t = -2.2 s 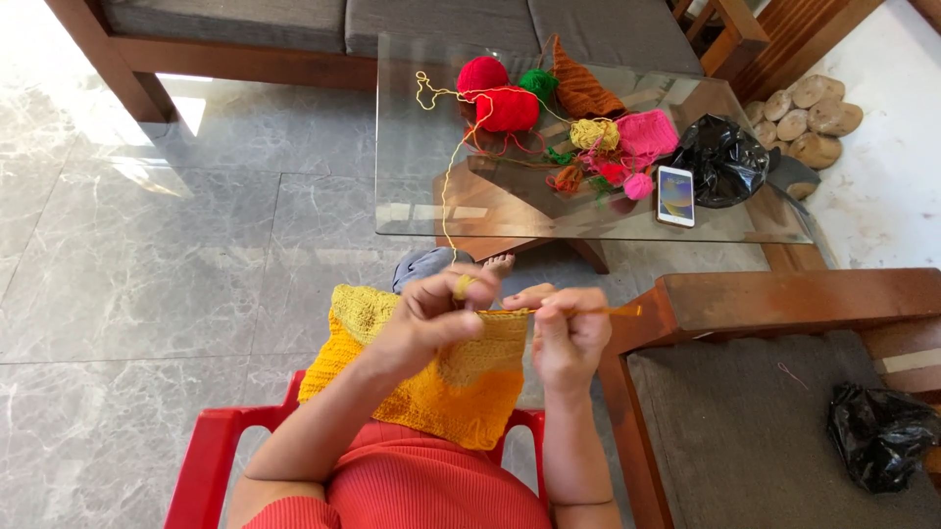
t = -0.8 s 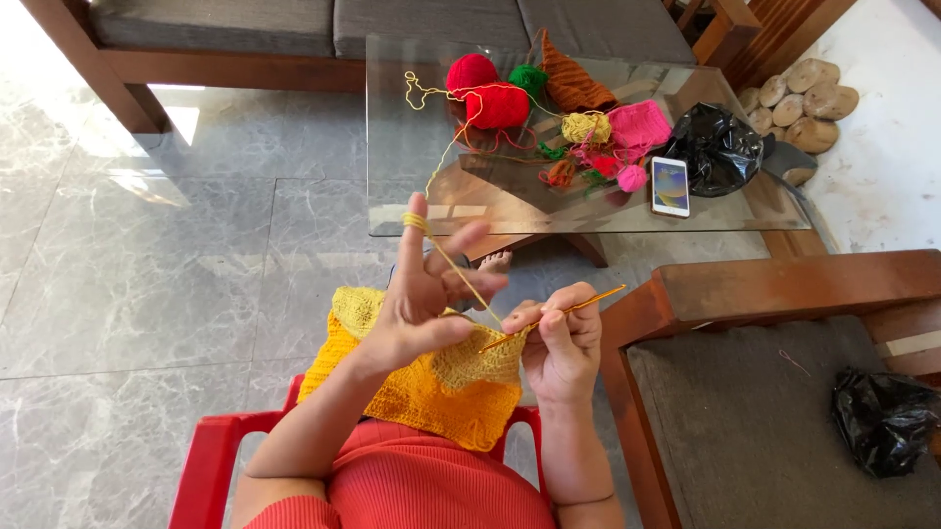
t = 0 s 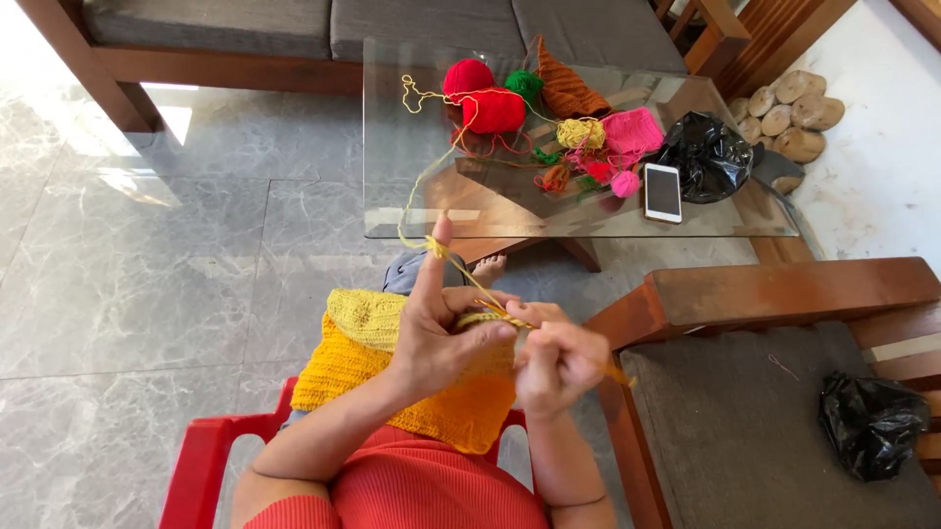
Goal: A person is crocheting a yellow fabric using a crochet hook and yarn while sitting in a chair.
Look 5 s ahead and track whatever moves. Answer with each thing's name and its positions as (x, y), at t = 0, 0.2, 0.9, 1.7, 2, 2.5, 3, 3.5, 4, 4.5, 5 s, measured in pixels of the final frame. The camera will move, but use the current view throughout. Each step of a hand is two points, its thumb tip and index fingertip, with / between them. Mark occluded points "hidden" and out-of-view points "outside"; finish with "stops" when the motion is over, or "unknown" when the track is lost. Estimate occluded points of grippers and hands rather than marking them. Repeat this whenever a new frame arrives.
orange crochet hook: (556, 341) (536, 331) (553, 331) (562, 307) (517, 314) (539, 323) (562, 344) (552, 355) (558, 362) (562, 359) (542, 356)
left hand: (509, 335)/(440, 226) (504, 314)/(430, 221) (495, 321)/(453, 221) (484, 334)/(483, 246) (495, 308)/(464, 233) (491, 310)/(469, 233) (476, 318)/(482, 251) (485, 316)/(488, 245) (468, 321)/(490, 264) (481, 325)/(494, 268) (482, 312)/(486, 255)
right hand: (539, 326)/(542, 341) (517, 325)/(524, 322) (545, 329)/(541, 320) (561, 305)/(551, 315) (499, 303)/(506, 300) (526, 316)/(523, 307) (552, 342)/(537, 335) (535, 352)/(528, 340) (543, 358)/(535, 345) (544, 359)/(531, 350) (520, 356)/(516, 345)

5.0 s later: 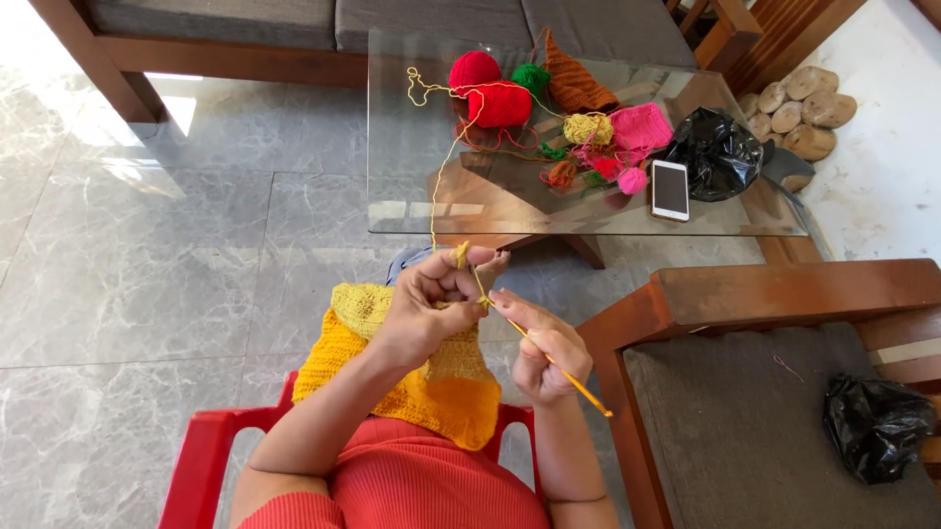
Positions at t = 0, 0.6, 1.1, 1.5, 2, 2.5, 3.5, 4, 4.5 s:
orange crochet hook: (547, 357) (563, 355) (563, 344) (549, 354) (543, 369) (564, 299) (607, 290) (641, 342) (624, 325)
yellow and orange crocheted fabric: (407, 367) (409, 367) (409, 368) (412, 370) (405, 373) (411, 367) (450, 352) (469, 357) (466, 357)
left hand: (487, 310)/(491, 253) (484, 318)/(497, 261) (480, 320)/(502, 263) (480, 314)/(499, 254) (456, 318)/(487, 268) (504, 312)/(497, 248) (421, 243)/(428, 229) (382, 194)/(389, 192) (518, 370)/(569, 321)
right hand: (525, 357)/(521, 344) (549, 358)/(543, 345) (545, 347)/(541, 330) (528, 354)/(529, 340) (520, 371)/(523, 353) (552, 284)/(549, 294) (597, 284)/(596, 291) (624, 337)/(618, 341) (613, 318)/(606, 324)

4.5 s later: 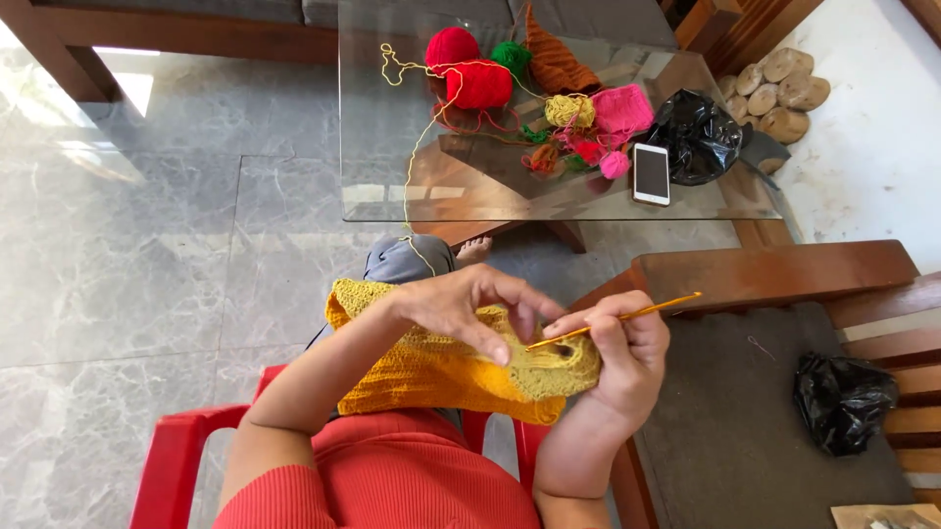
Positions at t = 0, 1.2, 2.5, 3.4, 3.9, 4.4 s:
orange crochet hook: (615, 320) (577, 303) (576, 291) (558, 292) (530, 332) (503, 318)
yellow and orange crocheted fabric: (453, 357) (448, 352) (432, 347) (416, 355) stops
left hand: (507, 370)/(558, 317) (460, 310)/(458, 263) (515, 333)/(489, 221) (479, 323)/(490, 240) (491, 300)/(488, 241) (483, 296)/(461, 213)
right hand: (604, 314)/(596, 320) (573, 300)/(567, 307) (578, 289)/(572, 294) (555, 288)/(544, 294) (509, 316)/(500, 302) (488, 314)/(497, 305)

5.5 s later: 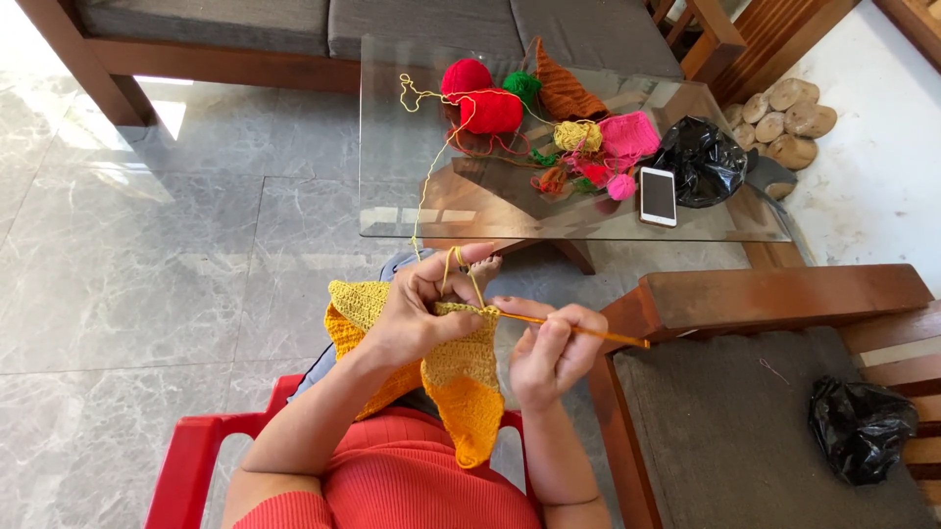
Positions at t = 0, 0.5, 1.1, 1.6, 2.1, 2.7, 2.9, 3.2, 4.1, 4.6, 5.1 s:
orange crochet hook: (568, 328) (569, 337) (561, 308) (531, 320) (525, 317) (561, 329) (558, 312) (547, 344) (567, 333) (528, 315) (528, 307)
left hand: (491, 322)/(490, 242) (484, 320)/(488, 258) (502, 318)/(479, 226) (493, 300)/(438, 216) (494, 315)/(453, 210) (480, 328)/(491, 239) (478, 340)/(497, 253) (485, 316)/(486, 241) (480, 341)/(506, 287) (499, 312)/(477, 230) (499, 313)/(475, 227)
right hand: (562, 318)/(555, 333) (557, 320)/(546, 342) (549, 299)/(546, 305) (514, 311)/(516, 305) (512, 316)/(505, 311) (546, 323)/(529, 334) (559, 308)/(549, 320) (525, 335)/(511, 340) (549, 322)/(538, 342) (512, 312)/(513, 304) (519, 307)/(515, 297)

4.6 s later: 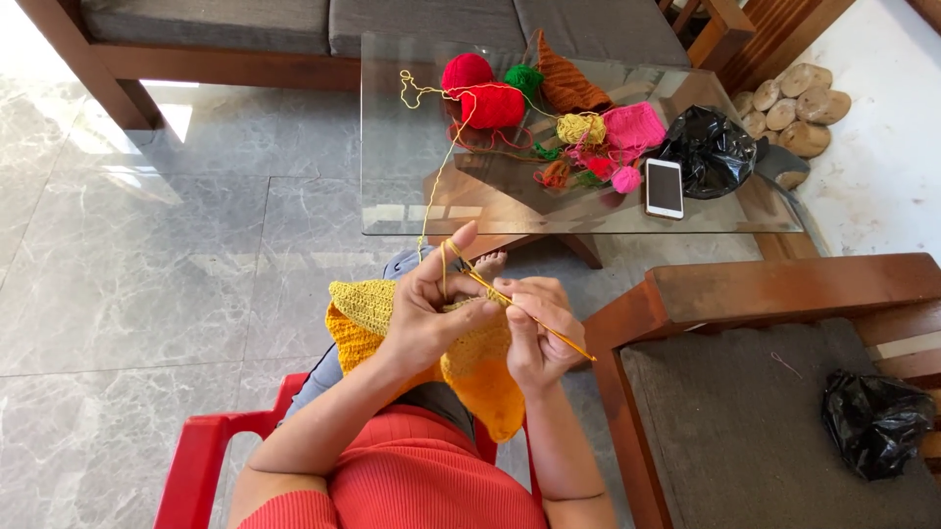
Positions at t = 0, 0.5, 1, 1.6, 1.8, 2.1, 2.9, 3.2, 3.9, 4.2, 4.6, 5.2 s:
orange crochet hook: (526, 312) (527, 303) (545, 329) (544, 368) (553, 362) (549, 353) (554, 351) (558, 348) (551, 333) (558, 308) (555, 311) (574, 328)
yellow and orange crocheted fabric: (432, 350) (434, 348) (428, 352) (417, 357) (415, 359) (423, 356) (425, 356) (424, 358) (431, 349) stops
left hand: (498, 309)/(475, 227) (498, 310)/(472, 223) (487, 308)/(480, 237) (457, 331)/(492, 271) (454, 339)/(499, 293) (481, 325)/(493, 256) (486, 337)/(496, 252) (483, 336)/(495, 252) (504, 324)/(485, 235) (503, 317)/(472, 233) (499, 307)/(479, 233) (493, 315)/(489, 243)
right hand: (510, 309)/(512, 301) (518, 304)/(514, 294) (541, 333)/(535, 321) (523, 376)/(523, 356) (539, 371)/(530, 355) (530, 359)/(529, 342) (533, 360)/(528, 343) (540, 356)/(535, 339) (532, 340)/(527, 324) (550, 313)/(546, 303) (554, 315)/(552, 305) (565, 334)/(559, 321)

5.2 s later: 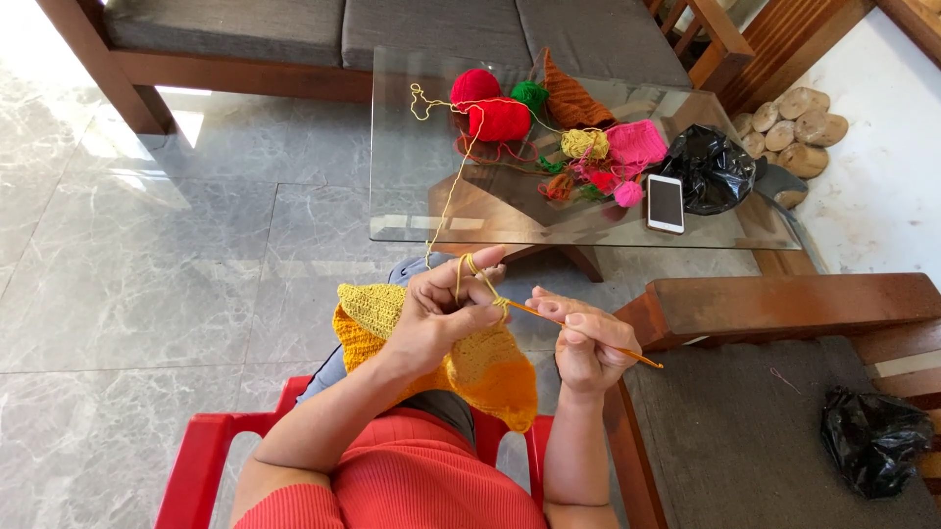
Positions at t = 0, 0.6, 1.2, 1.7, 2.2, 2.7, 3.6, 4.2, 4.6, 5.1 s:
orange crochet hook: (581, 332) (566, 348) (559, 361) (568, 368) (570, 364) (573, 325) (508, 324) (514, 318) (556, 286) (558, 290)
yellow and orange crocheted fabric: (440, 350) (434, 356) (427, 362) (429, 359) (432, 359) (438, 355) (421, 344) (419, 341) (431, 344) (436, 350)
left hand: (502, 317)/(500, 247) (483, 324)/(496, 258) (465, 343)/(520, 292) (485, 351)/(514, 289) (479, 363)/(529, 305) (501, 343)/(510, 274) (501, 312)/(449, 214) (503, 307)/(449, 217) (501, 323)/(454, 217) (484, 325)/(485, 236)
right hand: (571, 337)/(566, 325) (554, 351)/(549, 339) (553, 371)/(544, 359) (551, 372)/(545, 362) (556, 372)/(549, 362) (561, 321)/(557, 320) (496, 315)/(501, 302) (499, 302)/(504, 296) (573, 282)/(556, 279) (573, 284)/(557, 288)

